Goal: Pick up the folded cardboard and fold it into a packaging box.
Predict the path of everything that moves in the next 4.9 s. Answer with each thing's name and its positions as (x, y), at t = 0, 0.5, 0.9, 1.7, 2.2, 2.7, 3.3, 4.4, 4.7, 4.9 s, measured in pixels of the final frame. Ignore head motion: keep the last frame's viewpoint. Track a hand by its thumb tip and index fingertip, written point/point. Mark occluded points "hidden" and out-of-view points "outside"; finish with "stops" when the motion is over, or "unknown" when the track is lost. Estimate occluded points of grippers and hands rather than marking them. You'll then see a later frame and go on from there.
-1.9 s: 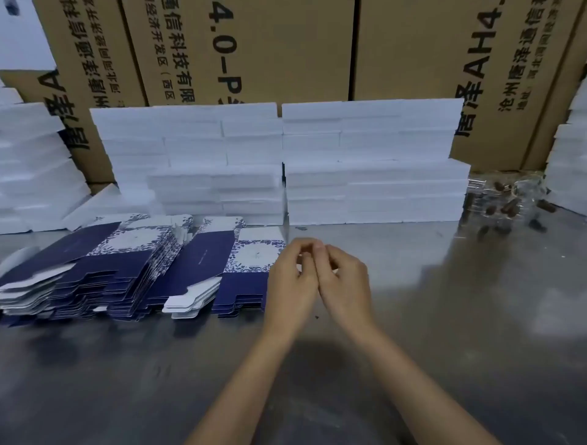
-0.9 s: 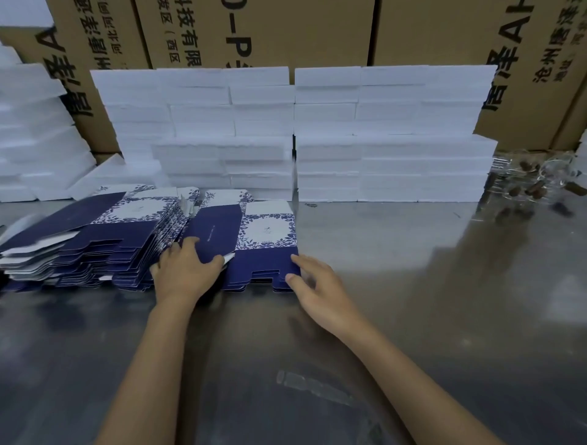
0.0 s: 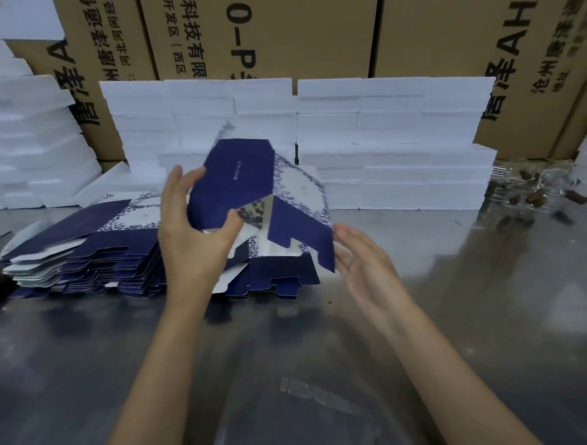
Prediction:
navy floral cardboard box: (259, 197) (364, 238) (363, 255) (345, 257) (342, 260) (392, 262) (348, 258) stops
left hand: (232, 211)/(207, 169) (354, 272)/(346, 227) (316, 253)/(289, 216) (289, 238)/(295, 233) (283, 233)/(259, 220) (384, 282)/(366, 228) (335, 245)/(328, 220) (341, 251)/(341, 227) (338, 258)/(343, 233) (338, 256)/(343, 233)
right hand: (336, 234)/(327, 227) (393, 225)/(355, 243) (400, 272)/(388, 262) (405, 248)/(387, 245) (399, 257)/(389, 251) (448, 242)/(414, 250) (366, 285)/(370, 250) (365, 270)/(369, 267) (373, 295)/(394, 310) (374, 293)/(392, 308)

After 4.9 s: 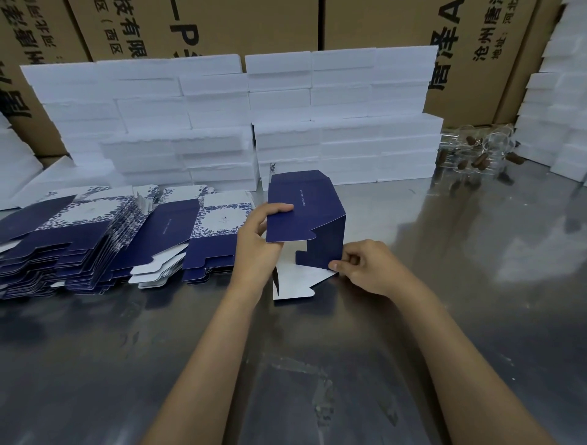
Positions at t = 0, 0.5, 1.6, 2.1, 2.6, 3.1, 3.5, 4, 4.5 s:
navy floral cardboard box: (305, 231) (308, 233) (310, 232) (312, 234) (314, 235) (316, 232) (306, 204) (314, 218) (310, 225)
left hand: (290, 230)/(292, 207) (294, 231)/(297, 208) (305, 267)/(302, 205) (308, 228)/(310, 214) (304, 224)/(308, 215) (293, 223)/(294, 203) (273, 235)/(270, 215) (311, 266)/(307, 282) (310, 231)/(303, 201)
right hand: (332, 263)/(349, 275) (332, 244)/(359, 254) (324, 227)/(325, 204) (316, 226)/(315, 212) (324, 224)/(321, 211) (339, 221)/(331, 204) (344, 232)/(341, 198) (329, 232)/(328, 199) (329, 241)/(317, 208)

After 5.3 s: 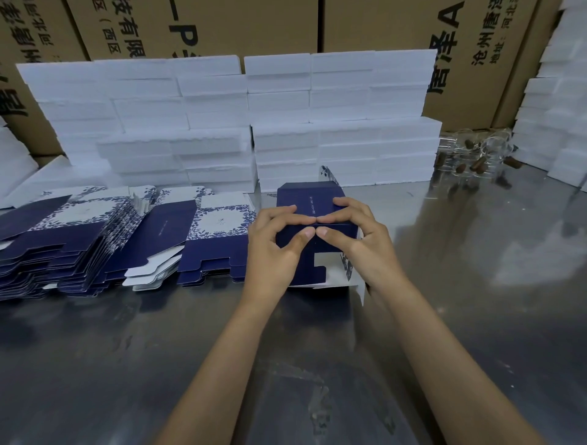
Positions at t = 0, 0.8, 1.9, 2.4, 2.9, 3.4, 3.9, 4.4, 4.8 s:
navy floral cardboard box: (314, 233) (318, 233) (319, 229) (318, 227) (322, 227) (326, 227) (324, 230) (328, 226) (325, 241)
left hand: (312, 227)/(315, 217) (303, 226)/(305, 216) (330, 266)/(317, 240) (313, 253)/(301, 201) (312, 265)/(294, 202) (317, 264)/(298, 203) (288, 215)/(266, 213) (327, 239)/(272, 186) (281, 205)/(285, 205)
right hand: (316, 230)/(319, 220) (330, 230)/(327, 215) (350, 216)/(337, 212) (317, 260)/(329, 217) (322, 237)/(339, 216) (327, 232)/(344, 219) (360, 201)/(344, 218) (373, 231)/(362, 206) (363, 193)/(345, 199)

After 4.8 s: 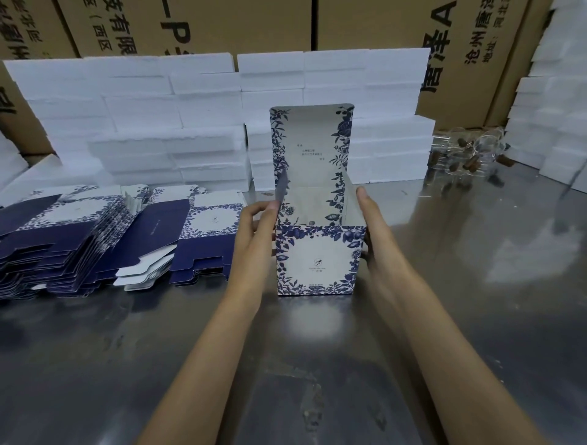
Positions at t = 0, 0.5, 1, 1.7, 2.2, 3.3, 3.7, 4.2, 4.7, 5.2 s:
navy floral cardboard box: (317, 239) (317, 241) (316, 241) (312, 242) (313, 241) (322, 257) (328, 263) (327, 264) (324, 263) (323, 267)
left hand: (273, 203)/(278, 203) (285, 218)/(283, 232) (284, 198)/(271, 217) (274, 193)/(263, 205) (291, 191)/(292, 189) (292, 217)/(293, 197) (302, 222)/(303, 200) (303, 223)/(305, 201) (282, 211)/(290, 203) (290, 208)/(302, 203)
right hand: (354, 190)/(338, 197) (331, 225)/(328, 209) (326, 225)/(323, 204) (324, 224)/(326, 199) (333, 194)/(337, 183) (344, 213)/(365, 235) (352, 212)/(368, 230) (356, 204)/(361, 208) (360, 213)/(353, 206) (343, 211)/(325, 199)

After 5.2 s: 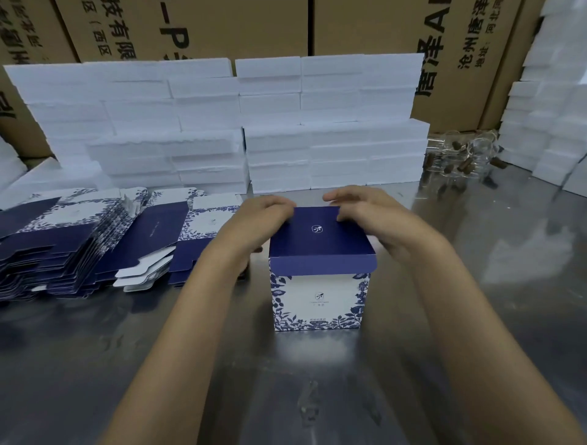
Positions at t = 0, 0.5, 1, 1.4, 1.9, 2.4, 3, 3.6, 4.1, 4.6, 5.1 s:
navy floral cardboard box: (320, 267) (321, 267) (321, 264) (321, 263) (321, 263) (315, 248) (312, 237) (315, 238) (360, 225) (435, 181) (433, 167)
left hand: (288, 210)/(299, 205) (298, 199)/(303, 206) (300, 199)/(303, 209) (300, 194)/(295, 211) (311, 213)/(316, 211) (320, 235)/(316, 215) (307, 230)/(306, 215) (295, 231)/(297, 217) (338, 217)/(347, 201) (422, 174)/(429, 164) (425, 159)/(427, 144)
right hand: (339, 213)/(321, 201) (308, 203)/(312, 211) (313, 201)/(313, 210) (326, 196)/(326, 206) (332, 200)/(330, 211) (319, 213)/(313, 213) (315, 227)/(314, 216) (332, 228)/(328, 213) (355, 229)/(355, 207) (414, 201)/(439, 166) (416, 181)/(440, 153)

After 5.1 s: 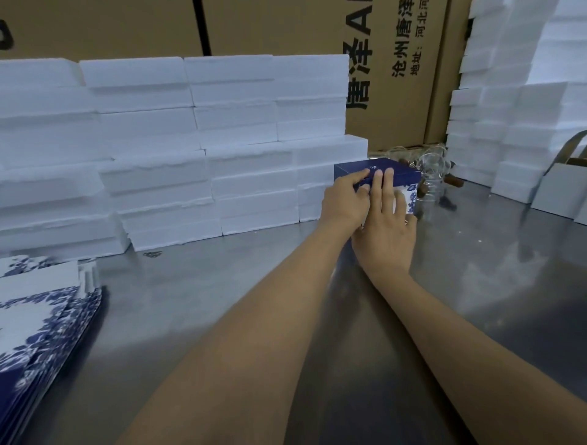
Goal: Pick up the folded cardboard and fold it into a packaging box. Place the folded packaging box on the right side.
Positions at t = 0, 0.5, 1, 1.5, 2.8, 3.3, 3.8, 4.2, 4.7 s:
navy floral cardboard box: (14, 335) (14, 335) (14, 335) outside (150, 265) (212, 293) (189, 318) (204, 328) (199, 358)
left hand: (365, 186)/(365, 165) (318, 270)/(295, 240) (75, 413)/(97, 357) outside outside (72, 409)/(80, 339) outside outside outside
right hand: (359, 215)/(384, 175) (346, 250)/(390, 226) (145, 368)/(169, 345) outside (178, 317)/(185, 341) (193, 349)/(178, 332) outside/(166, 406) (214, 372)/(206, 336) (205, 360)/(191, 347)

